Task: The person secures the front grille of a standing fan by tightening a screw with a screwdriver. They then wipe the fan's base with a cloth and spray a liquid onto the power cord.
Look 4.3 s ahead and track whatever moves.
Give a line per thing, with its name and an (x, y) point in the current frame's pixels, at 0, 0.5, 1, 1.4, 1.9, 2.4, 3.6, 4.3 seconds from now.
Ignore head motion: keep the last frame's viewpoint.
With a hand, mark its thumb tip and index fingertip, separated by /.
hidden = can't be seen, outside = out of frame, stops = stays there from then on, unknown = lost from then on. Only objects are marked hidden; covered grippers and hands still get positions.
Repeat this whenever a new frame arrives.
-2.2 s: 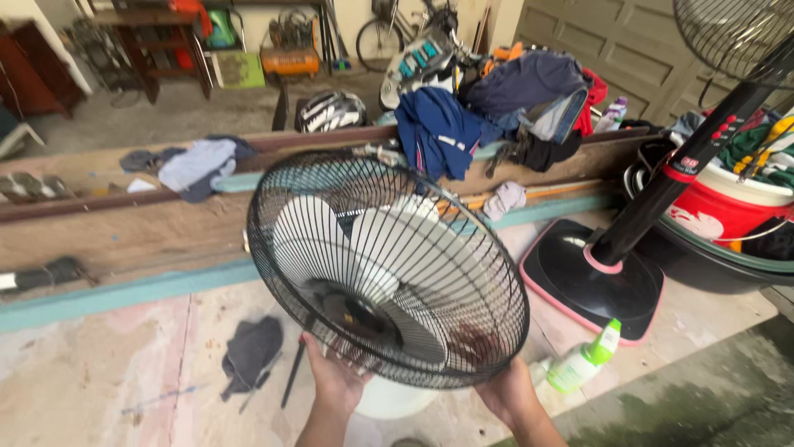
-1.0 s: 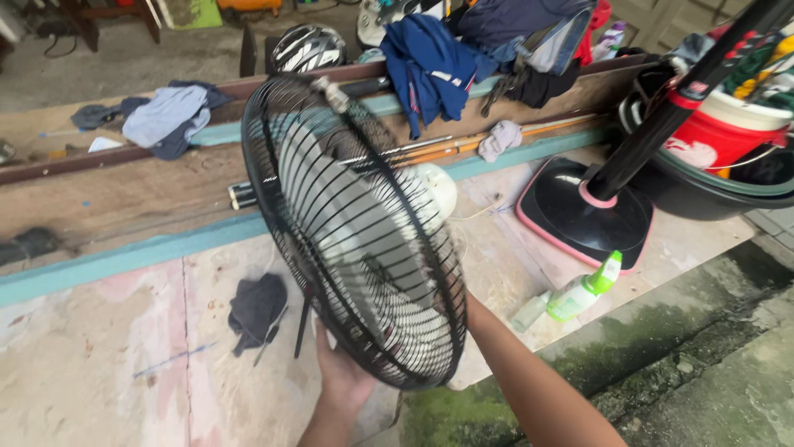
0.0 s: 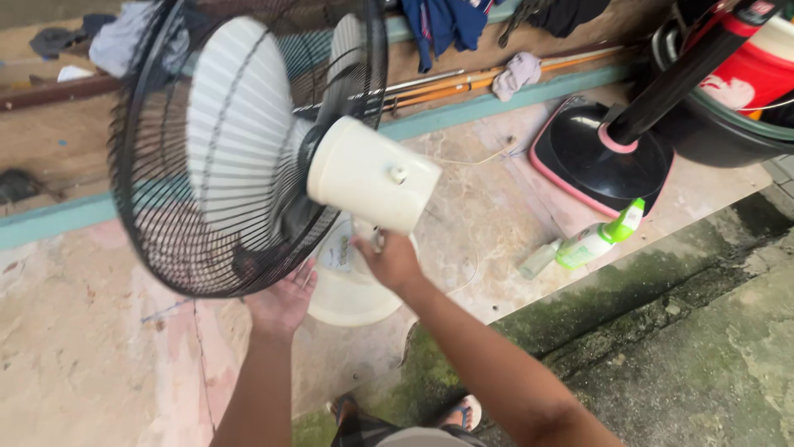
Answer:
dark gray cloth: (252, 264) (252, 264) (252, 264) (216, 362) (305, 336) (395, 293) (426, 311) (426, 311)
small clear spray bottle: (540, 260) (540, 260) (540, 260) (540, 260) (540, 260) (550, 270) (487, 320) (502, 325)
white power cord: (475, 261) (460, 273) (460, 272) (443, 297) (458, 286) (458, 286) (469, 275) (461, 283)
left hand: (249, 262)/(288, 254) (269, 286)/(247, 283) (175, 287)/(174, 287) (193, 325)/(190, 309) (332, 314)/(322, 302) (389, 283)/(384, 277) (482, 356)/(465, 345) (474, 257)/(495, 283)
right hand: (356, 243)/(375, 224) (421, 325)/(424, 315) (395, 328)/(397, 322) (306, 347)/(310, 326) (387, 334)/(384, 319) (533, 271)/(560, 286) (499, 288)/(476, 316) (507, 291)/(489, 313)

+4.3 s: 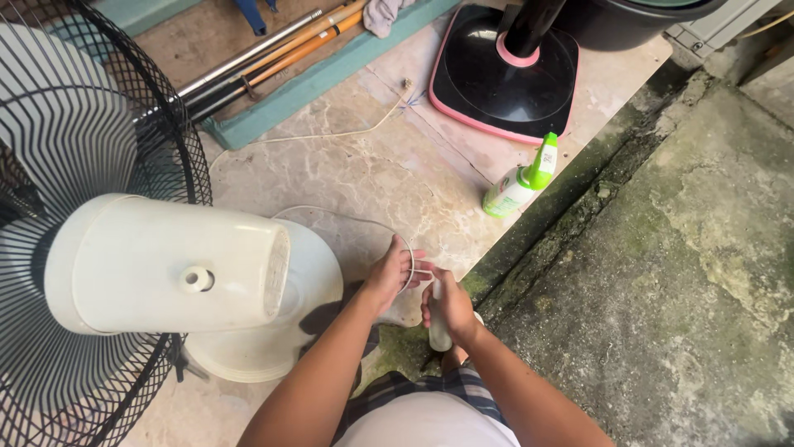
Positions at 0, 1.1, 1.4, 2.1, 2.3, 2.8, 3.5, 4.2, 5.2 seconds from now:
small clear spray bottle: (439, 320) (459, 273) (479, 263) (516, 294) (502, 313) (455, 324) (464, 370) (477, 336) (497, 348)
white power cord: (399, 242) (394, 156) (421, 119) (391, 160) (393, 211) (405, 244) (390, 238) (410, 248) (433, 255)
left hand: (394, 238)/(425, 255) (376, 161)/(433, 172) (407, 133)/(449, 139) (449, 173)/(472, 199) (446, 248)/(448, 276) (423, 301)/(420, 314) (356, 211)/(376, 207) (385, 232)/(437, 245) (449, 308)/(453, 315)
right hand: (438, 270)/(426, 300) (457, 194)/(434, 230) (481, 173)/(449, 210) (506, 195)/(481, 233) (485, 226)/(470, 263) (435, 251)/(417, 267) (436, 283)/(416, 311) (456, 257)/(443, 263) (461, 252)/(443, 289)

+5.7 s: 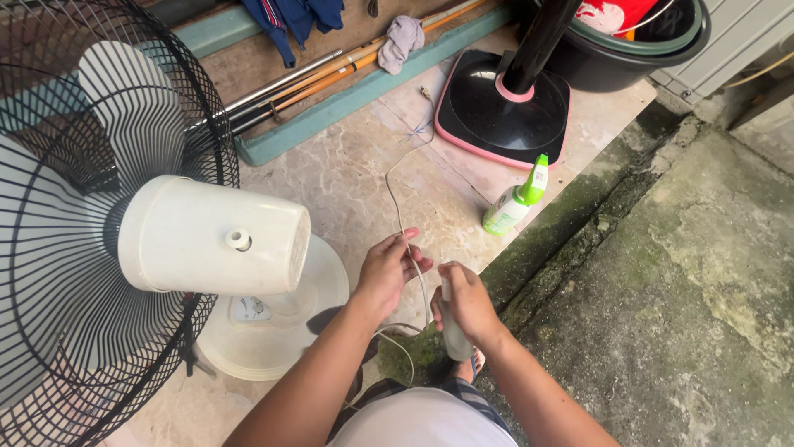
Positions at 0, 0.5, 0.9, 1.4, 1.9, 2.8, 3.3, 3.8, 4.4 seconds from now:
small clear spray bottle: (454, 325) (458, 305) (454, 282) (434, 285) (441, 288) (445, 286) (435, 297) (437, 270) (443, 261)
white power cord: (414, 267) (420, 272) (417, 274) (408, 265) (410, 263) (417, 273) (382, 290) (374, 299) (362, 305)
left hand: (403, 237)/(417, 231) (416, 252)/(432, 247) (416, 263)/(432, 255) (391, 207)/(410, 229) (395, 217)/(412, 213) (401, 268)/(420, 275) (400, 223)/(415, 216) (395, 231)/(414, 230) (386, 237)/(404, 240)
right hand: (447, 267)/(431, 276) (459, 247)/(443, 253) (458, 222)/(440, 234) (419, 220)/(401, 251) (439, 223)/(425, 236) (446, 216)/(422, 243) (440, 231)/(425, 253) (448, 212)/(435, 221) (441, 204)/(430, 215)

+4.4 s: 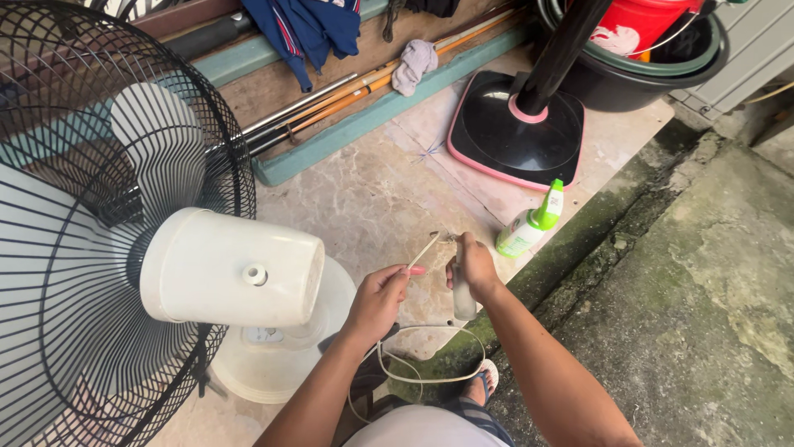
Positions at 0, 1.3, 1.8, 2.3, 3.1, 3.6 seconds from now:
dark gray cloth: (370, 360) (370, 360) (370, 360) (340, 367) (351, 348) (420, 326)
small clear spray bottle: (463, 292) (471, 269) stops
white power cord: (381, 341) (385, 328) (383, 346) (384, 341) (405, 280) (397, 304)
left hand: (406, 271)/(424, 274) (369, 282)/(374, 285) (350, 342)/(344, 338) (319, 336)/(318, 337) (318, 313)/(327, 292) (370, 354)/(375, 359)
right hand: (462, 235)/(450, 244) (461, 253)/(470, 259) (402, 383)/(411, 363) (402, 373)/(407, 365) (368, 325)/(355, 322) (420, 295)/(408, 303)

